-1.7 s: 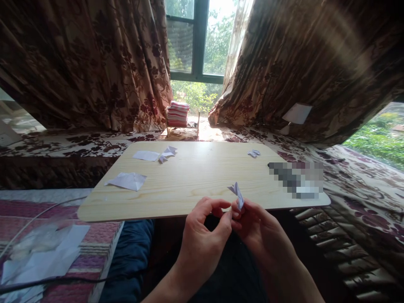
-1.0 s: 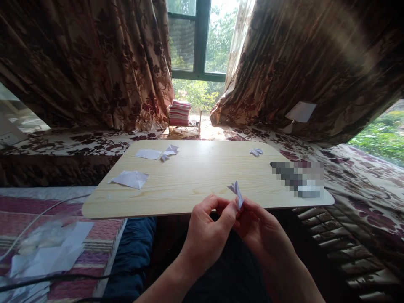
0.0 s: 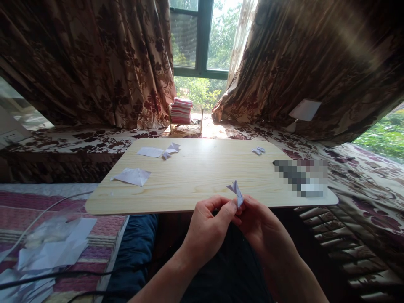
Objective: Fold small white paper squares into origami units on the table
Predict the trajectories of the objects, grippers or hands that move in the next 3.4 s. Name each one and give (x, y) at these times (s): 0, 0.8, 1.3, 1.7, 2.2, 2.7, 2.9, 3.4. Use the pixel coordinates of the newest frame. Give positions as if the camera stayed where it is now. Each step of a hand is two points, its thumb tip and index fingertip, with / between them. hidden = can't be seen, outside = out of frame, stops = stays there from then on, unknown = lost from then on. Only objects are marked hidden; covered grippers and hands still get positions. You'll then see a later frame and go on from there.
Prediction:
folded white origami unit: (237, 194) (237, 195) (237, 198) (237, 199) (238, 197) (228, 194) (220, 181) (242, 170)
left hand: (237, 202)/(249, 209) (239, 202)/(247, 210) (239, 204)/(247, 212) (235, 206)/(241, 218) (216, 192)/(221, 201) (225, 183)/(222, 190) (216, 173)/(212, 183) (235, 163)/(234, 170)
right hand: (244, 197)/(242, 206) (242, 199)/(238, 204) (242, 200)/(238, 203) (242, 200)/(238, 202) (243, 197)/(240, 207) (232, 187)/(236, 203) (249, 186)/(241, 189) (264, 181)/(259, 175)

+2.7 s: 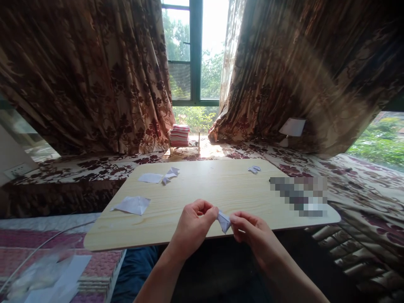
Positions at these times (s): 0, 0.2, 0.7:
folded white origami unit: (224, 221) (216, 208) (235, 196)
left hand: (220, 210)/(218, 218) (211, 201)/(209, 210) (228, 189)/(229, 195)
right hand: (228, 214)/(234, 230) (242, 212)/(237, 215) (256, 205)/(250, 201)

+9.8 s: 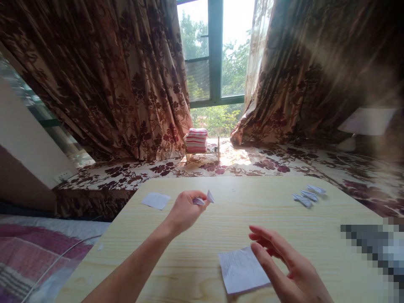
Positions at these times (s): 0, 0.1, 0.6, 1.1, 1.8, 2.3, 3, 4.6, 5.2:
small creased white paper piece: (205, 199) (218, 220) (234, 241) (233, 241) (232, 236) (238, 247) (232, 245) hidden (163, 201)
white paper sheet with diagonal crease: (242, 269) (242, 269) (242, 269) (242, 269) (242, 269) (242, 269) (242, 269) hidden (250, 264)
left hand: (210, 201)/(208, 205) (225, 220)/(228, 222) (241, 243)/(238, 253) (226, 241)/(229, 223) (242, 245)/(243, 229) (240, 245)/(244, 250) (240, 242)/(241, 251) (188, 183)/(187, 180) (229, 263)/(235, 245)
right hand: (254, 245)/(249, 232) (247, 238)/(243, 223) (248, 239)/(239, 246) (249, 235)/(244, 236) (236, 242)/(229, 241) (241, 242)/(233, 239) (240, 244)/(235, 243) unknown

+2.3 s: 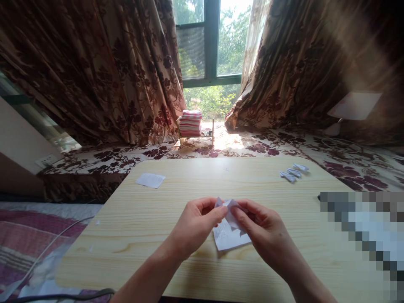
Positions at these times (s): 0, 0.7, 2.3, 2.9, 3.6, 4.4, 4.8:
small creased white paper piece: (227, 211) (222, 209) hidden (151, 179) stops
white paper sheet with diagonal crease: (230, 237) (230, 237) hidden (237, 227) (240, 235) (241, 234) (232, 233)
left hand: (230, 209)/(233, 214) (230, 207)/(230, 215) (180, 161)/(180, 159) (219, 227)/(225, 213) (228, 214)/(232, 219) (218, 216)/(216, 208) (226, 220)/(218, 205)

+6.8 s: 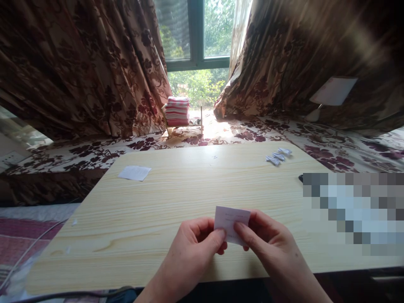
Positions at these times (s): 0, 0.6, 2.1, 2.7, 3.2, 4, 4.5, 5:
white paper sheet with diagonal crease: (232, 225) outside outside outside outside outside outside outside
left hand: (227, 228)/(237, 235) outside outside outside outside outside outside outside
right hand: (234, 225)/(229, 225) outside unknown

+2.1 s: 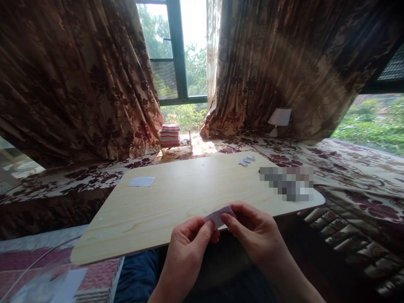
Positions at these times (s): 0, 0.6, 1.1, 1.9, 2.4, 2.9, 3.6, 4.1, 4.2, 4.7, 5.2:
white paper sheet with diagonal crease: (219, 217) (218, 222) (215, 226) (213, 230) (220, 233) (222, 226) (216, 232) (192, 219) (210, 222) (213, 221) (212, 220)
left hand: (214, 219)/(218, 234) (213, 219)/(218, 229) (210, 219)/(213, 233) (205, 226)/(206, 239) (215, 227)/(215, 243) (210, 222)/(213, 227) (209, 229)/(212, 242) (183, 220)/(183, 233) (193, 221)/(193, 235) (210, 225)/(212, 242) (204, 226)/(205, 240)
right hand: (222, 215)/(220, 217) (216, 215)/(216, 222) (216, 213)/(217, 222) (232, 195)/(231, 204) (220, 216)/(221, 226) (227, 213)/(226, 219) (220, 227)/(219, 235) (253, 210)/(252, 212) (238, 215)/(234, 216) (215, 219)/(212, 226) (226, 214)/(225, 222)

